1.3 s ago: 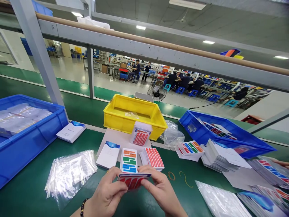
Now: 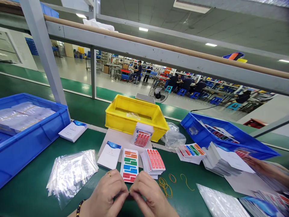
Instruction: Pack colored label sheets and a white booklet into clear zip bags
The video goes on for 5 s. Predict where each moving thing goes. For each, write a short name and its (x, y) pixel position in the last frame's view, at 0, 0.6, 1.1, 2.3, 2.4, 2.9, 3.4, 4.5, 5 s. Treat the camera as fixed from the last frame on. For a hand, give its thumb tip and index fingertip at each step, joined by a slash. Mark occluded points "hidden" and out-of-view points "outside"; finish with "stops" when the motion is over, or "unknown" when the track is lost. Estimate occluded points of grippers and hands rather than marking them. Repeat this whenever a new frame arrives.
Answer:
bundle of label sheets and booklet: (138, 154) (141, 137) stops
clear zip bag: (129, 195) (141, 136) stops
clear zip bag: hidden hidden (97, 183) (109, 187) (108, 182) (108, 199) (103, 204) (130, 205) (130, 205)
white booklet with blue top: (110, 155) (110, 155) (110, 155) (110, 155) (110, 155) (110, 155) (108, 156) (115, 196) (112, 197)
multicolored label sheet: (130, 165) (130, 165) (130, 165) (130, 165) (130, 165) (130, 165) (130, 165) (133, 163) (168, 159)
left hand: (124, 190)/(128, 194) (84, 177)/(78, 187) (93, 184)/(90, 195) (111, 181)/(105, 194) (110, 178)/(105, 192) (100, 192)/(99, 201) (101, 178)/(102, 194) (114, 185)/(117, 190) (112, 183)/(117, 188)
right hand: (135, 188)/(131, 195) (146, 134)/(144, 136) (122, 160)/(119, 158) (117, 183)/(117, 179) (116, 188)/(113, 182) (115, 191)/(117, 196) (112, 171)/(110, 172) (138, 176)/(132, 170) (178, 167)/(176, 163)

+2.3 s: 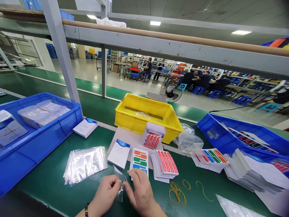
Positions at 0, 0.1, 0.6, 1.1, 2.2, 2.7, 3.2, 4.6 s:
clear zip bag: (119, 184) (118, 179) (118, 196) (114, 200) (140, 205) (140, 205) hidden hidden
white booklet with blue top: (119, 153) (119, 153) (119, 153) (118, 154) (125, 194) (122, 194) (118, 202) (126, 194)
multicolored label sheet: (140, 163) (140, 163) (140, 163) (140, 163) (143, 163) (184, 164) (128, 188) (132, 194)
red label sheet: (167, 163) (167, 163) (167, 163) (167, 163) (167, 163) (167, 163) (167, 163) (139, 178)
left hand: (121, 179)/(115, 191) (120, 176)/(115, 189) (110, 188)/(109, 196) (111, 174)/(112, 190) (123, 183)/(127, 188) (122, 180)/(127, 187) (127, 173)/(135, 183) (134, 166)/(142, 176)
right hand: (127, 181)/(126, 177) (126, 186)/(123, 180) (124, 189)/(127, 194) (121, 169)/(120, 170) (149, 178)/(142, 171) (197, 174)/(194, 169) (127, 205)/(124, 201) (144, 191)/(137, 185)

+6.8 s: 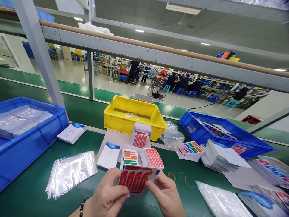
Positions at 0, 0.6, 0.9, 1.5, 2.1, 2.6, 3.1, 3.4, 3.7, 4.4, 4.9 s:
clear zip bag: (135, 192) (135, 196) (129, 193) (127, 194) (127, 191) (127, 195) (139, 144) (140, 137) (140, 139) stops
red label sheet: (134, 180) (136, 195) hidden hidden hidden hidden (139, 145) (139, 142) (138, 143) stops
clear zip bag: hidden hidden hidden hidden hidden hidden hidden (75, 167) (75, 189) (104, 196) (111, 191)
left hand: (125, 193)/(133, 198) (123, 194)/(130, 199) (120, 191)/(126, 192) (121, 188)/(122, 195) (119, 187)/(122, 185) (123, 191)/(125, 200) (94, 165)/(95, 170) (83, 170)/(78, 179) (82, 172)/(80, 182) (111, 176)/(106, 190) (112, 184)/(105, 197)
right hand: (146, 181)/(141, 180) (139, 200)/(136, 193) (140, 191)/(132, 188) (135, 190)/(134, 197) (134, 188)/(133, 195) (132, 191)/(131, 200) (147, 139)/(144, 142) (143, 133)/(142, 135) (141, 138)/(140, 137) (110, 188)/(105, 180) (118, 178)/(117, 187)

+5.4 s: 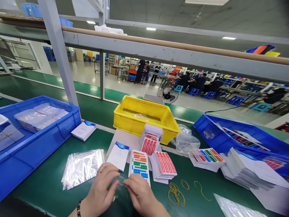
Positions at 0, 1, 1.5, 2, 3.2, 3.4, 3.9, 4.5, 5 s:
clear zip bag: (121, 192) (156, 206) (156, 206) (156, 206) (156, 206) (156, 206) (156, 206) (143, 200) (144, 195)
white booklet with blue top: (118, 156) (117, 156) (112, 185) (117, 193) (143, 198) (142, 197) (121, 200) (181, 171) (167, 177)
multicolored label sheet: (140, 167) (140, 167) (140, 167) (140, 163) (131, 190) (131, 191) (132, 169) (172, 157) (151, 168)
red label sheet: (165, 163) (165, 163) (165, 163) (165, 163) (165, 160) (164, 158) (132, 185) (158, 172) (148, 182)
left hand: (117, 180)/(120, 184) (108, 168)/(115, 185) (111, 174)/(116, 179) (118, 183)/(122, 186) (134, 178)/(135, 183) (132, 175)/(136, 181) (134, 181)/(138, 183) (134, 199)/(139, 205) (131, 189)/(141, 195)
right hand: (128, 185)/(122, 187) (118, 174)/(117, 164) (124, 190)/(121, 186) (144, 178)/(136, 173) (169, 167)/(166, 168) (165, 169)/(161, 166) (127, 209)/(127, 193) (171, 169)/(169, 164) (157, 177)/(157, 179)

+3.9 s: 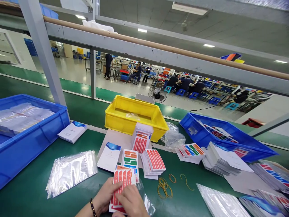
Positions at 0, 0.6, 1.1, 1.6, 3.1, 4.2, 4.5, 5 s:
clear zip bag: (147, 202) (133, 198) (134, 194) (130, 202) (142, 145) (139, 142) stops
white booklet with blue top: (112, 202) (169, 167) (157, 174) hidden hidden hidden hidden hidden
multicolored label sheet: (123, 169) (159, 154) (141, 166) hidden hidden hidden hidden hidden
red label sheet: (122, 186) (146, 169) (136, 180) (130, 201) (142, 147) (138, 145) stops
clear zip bag: hidden hidden hidden hidden hidden (103, 193) (106, 191) (109, 188)
left hand: (124, 180)/(129, 183) (125, 198)/(129, 204) (121, 189)/(131, 194) (125, 194)/(130, 200) (93, 163)/(94, 169) (107, 185)/(103, 195) (113, 176)/(111, 189) (116, 180)/(110, 192)
right hand: (118, 210)/(118, 193) (159, 166)/(157, 161) (146, 174)/(147, 176) (137, 198)/(136, 202) (151, 140)/(148, 143) (115, 174)/(112, 172) (114, 186)/(109, 175) (118, 182)/(116, 190)

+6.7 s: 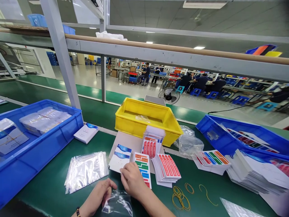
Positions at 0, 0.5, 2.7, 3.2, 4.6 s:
clear zip bag: (117, 204) outside stops
white booklet with blue top: (120, 159) (117, 193) outside outside outside
multicolored label sheet: (143, 168) (141, 170) (171, 166) outside outside
red label sheet: (169, 166) (169, 166) (169, 166) (169, 166) (165, 161)
left hand: (112, 176)/(116, 190) (117, 193)/(122, 189) outside (125, 203)/(130, 207) (135, 193)/(136, 196)
right hand: (122, 175)/(121, 177) (145, 187)/(138, 171) (184, 169)/(174, 162) outside (161, 165)/(169, 164)

